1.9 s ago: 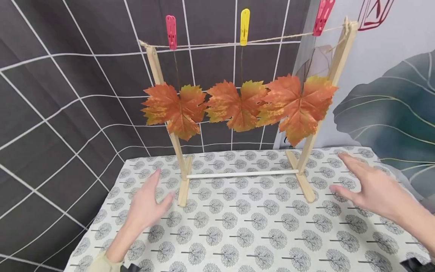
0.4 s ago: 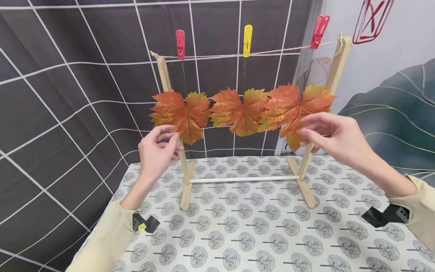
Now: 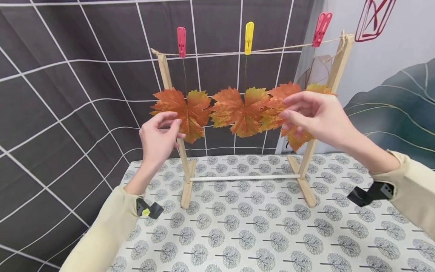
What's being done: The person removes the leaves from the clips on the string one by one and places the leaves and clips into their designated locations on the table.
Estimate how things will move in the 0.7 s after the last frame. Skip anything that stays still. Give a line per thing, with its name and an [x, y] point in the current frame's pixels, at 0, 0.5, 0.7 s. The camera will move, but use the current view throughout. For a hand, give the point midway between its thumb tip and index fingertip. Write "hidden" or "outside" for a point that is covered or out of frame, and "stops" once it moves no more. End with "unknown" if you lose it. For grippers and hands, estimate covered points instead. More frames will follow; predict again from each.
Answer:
left hand: [181, 117] [184, 96] [183, 90]
right hand: [287, 111] [261, 90] [253, 81]

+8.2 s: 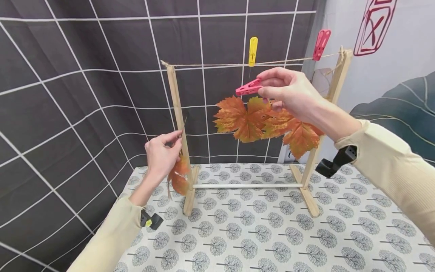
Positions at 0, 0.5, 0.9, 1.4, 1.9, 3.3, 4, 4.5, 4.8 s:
orange maple leaf: [179, 175] [180, 188] [177, 198] [172, 210] [171, 219] [172, 232] [173, 239] stops
pink clothespin: [249, 88] [261, 105] [269, 116] [276, 132] [285, 145] [302, 185] [304, 198] [301, 205] [301, 208]
left hand: [183, 134] [185, 148] [186, 159] [187, 173] [190, 183] [195, 200] [200, 210] [201, 215] [202, 217]
right hand: [261, 85] [273, 104] [281, 116] [288, 133] [297, 146] [314, 187] [316, 200] [312, 207] [310, 210]

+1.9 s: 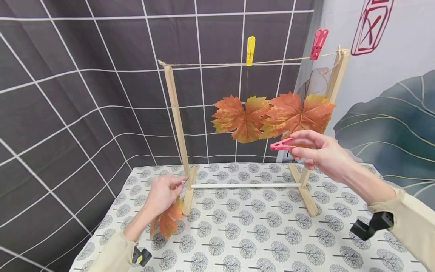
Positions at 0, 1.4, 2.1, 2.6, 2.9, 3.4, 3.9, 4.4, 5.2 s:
orange maple leaf: [169, 220] [172, 233] [173, 239] [171, 242] [170, 242] [159, 234] stops
pink clothespin: [283, 145] [301, 184] [303, 198] [300, 205] [300, 207] [298, 211] [298, 212] stops
left hand: [188, 183] [193, 200] [198, 210] [200, 215] [200, 217] [203, 222] [203, 224] stops
right hand: [295, 146] [312, 186] [314, 199] [311, 207] [309, 209] [306, 212] stops

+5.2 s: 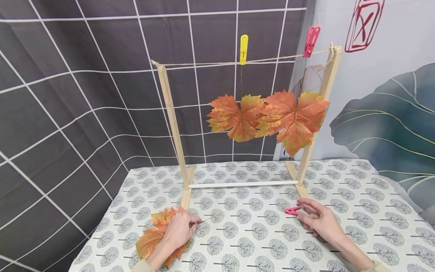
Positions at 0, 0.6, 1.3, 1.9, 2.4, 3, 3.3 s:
orange maple leaf: [156, 236] [168, 240] stops
left hand: [201, 226] [200, 203] [216, 154] [227, 128] [227, 107] [232, 96] [233, 93]
right hand: [301, 209] [296, 190] [282, 143] [276, 115] [279, 95] [275, 70] [270, 62]

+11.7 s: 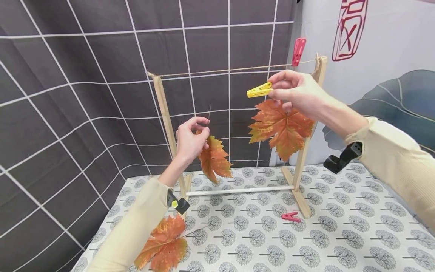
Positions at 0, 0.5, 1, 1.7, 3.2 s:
orange maple leaf: [215, 159] [210, 166] [205, 172] [195, 185] [180, 211]
yellow clothespin: [260, 91] [263, 100] [267, 107] [276, 120] [284, 152]
left hand: [211, 125] [207, 133] [204, 139] [200, 150] [194, 173]
right hand: [273, 88] [277, 97] [279, 105] [288, 119] [296, 152]

